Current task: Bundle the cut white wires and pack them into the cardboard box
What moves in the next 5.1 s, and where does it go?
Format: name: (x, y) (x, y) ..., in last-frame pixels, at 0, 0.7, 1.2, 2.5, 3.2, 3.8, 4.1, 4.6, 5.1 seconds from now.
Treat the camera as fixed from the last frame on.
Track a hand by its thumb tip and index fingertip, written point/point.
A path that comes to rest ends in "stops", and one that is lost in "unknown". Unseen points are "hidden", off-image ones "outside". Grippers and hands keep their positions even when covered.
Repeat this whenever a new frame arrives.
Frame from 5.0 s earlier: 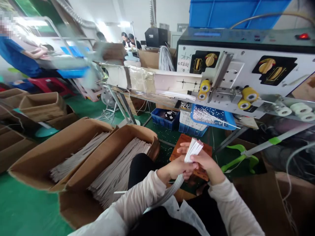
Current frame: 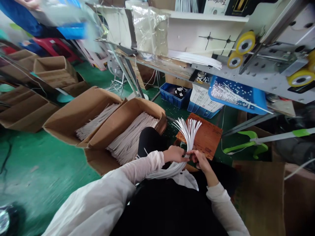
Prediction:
bundle of cut white wires: (182, 164) (183, 163) (182, 162) (180, 163) (182, 162) (184, 160) (187, 155) (174, 134) (126, 127)
left hand: (187, 161)/(183, 159) (188, 153)/(190, 152) (189, 149)/(188, 152) (194, 150)/(192, 149) (190, 150)/(191, 151) (187, 144)/(188, 148) (195, 163)/(193, 163) (159, 162)/(159, 159) (106, 157)/(108, 152)
right hand: (193, 151)/(188, 155) (190, 151)/(192, 154) (190, 149)/(192, 153) (191, 151)/(191, 151) (194, 150)/(191, 149) (194, 153)/(195, 156) (194, 148)/(192, 149) (183, 114)/(186, 111) (143, 102)/(146, 105)

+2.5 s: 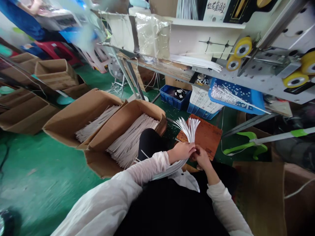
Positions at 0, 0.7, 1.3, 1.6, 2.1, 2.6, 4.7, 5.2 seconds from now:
bundle of cut white wires: (181, 163) (183, 162) (185, 160) (188, 156) (174, 134) (127, 128) hidden hidden
left hand: (194, 150)/(193, 149) (190, 150)/(192, 151) (187, 144)/(188, 148) (195, 163)/(194, 163) (160, 162)/(160, 160) (107, 158)/(109, 153) unknown
right hand: (192, 151)/(191, 151) (194, 150)/(191, 149) (195, 152)/(196, 156) (195, 148)/(193, 149) (183, 114)/(186, 111) (144, 103)/(147, 106) unknown

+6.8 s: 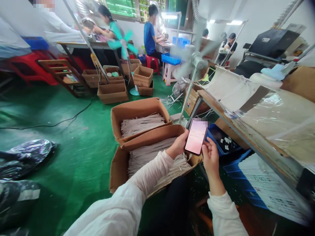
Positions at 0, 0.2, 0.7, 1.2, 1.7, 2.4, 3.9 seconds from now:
black smartphone: (196, 136) (197, 138) (199, 138) (201, 140) stops
left hand: (189, 129)/(197, 134) (191, 130)/(198, 134) (192, 131)/(198, 135) (194, 134)/(200, 137) stops
right hand: (204, 146)/(207, 138) (201, 152)/(198, 147) (203, 157)/(198, 150) (198, 153)/(194, 146) (205, 155)/(199, 149) (210, 159)/(206, 152) (203, 167)/(201, 159)

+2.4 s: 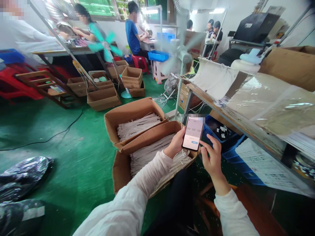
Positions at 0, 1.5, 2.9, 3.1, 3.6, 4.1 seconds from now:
right hand: (203, 148)/(199, 142) (198, 156)/(196, 149) (197, 157)/(194, 152) (197, 157)/(194, 152) (196, 157)/(193, 151) (200, 154)/(202, 143)

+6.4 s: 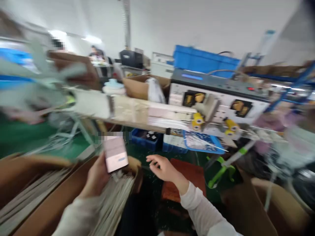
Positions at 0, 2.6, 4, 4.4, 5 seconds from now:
long white feed cable: hidden hidden (300, 176) (286, 168) (283, 171)

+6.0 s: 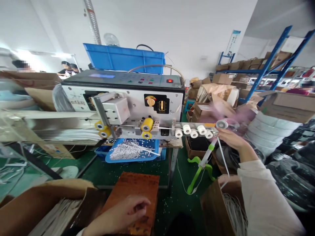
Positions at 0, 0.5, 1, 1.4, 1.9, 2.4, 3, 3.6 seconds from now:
long white feed cable: (221, 152) (219, 155) (217, 158) (217, 163) (216, 160) (218, 162) (216, 160) (218, 159)
left hand: (147, 210)/(151, 205) (141, 213)/(147, 207) (143, 198)/(151, 193) (183, 152)/(184, 147) (189, 132)/(187, 136) (185, 133)/(184, 139) (181, 153)/(182, 155) (175, 147)/(179, 130)

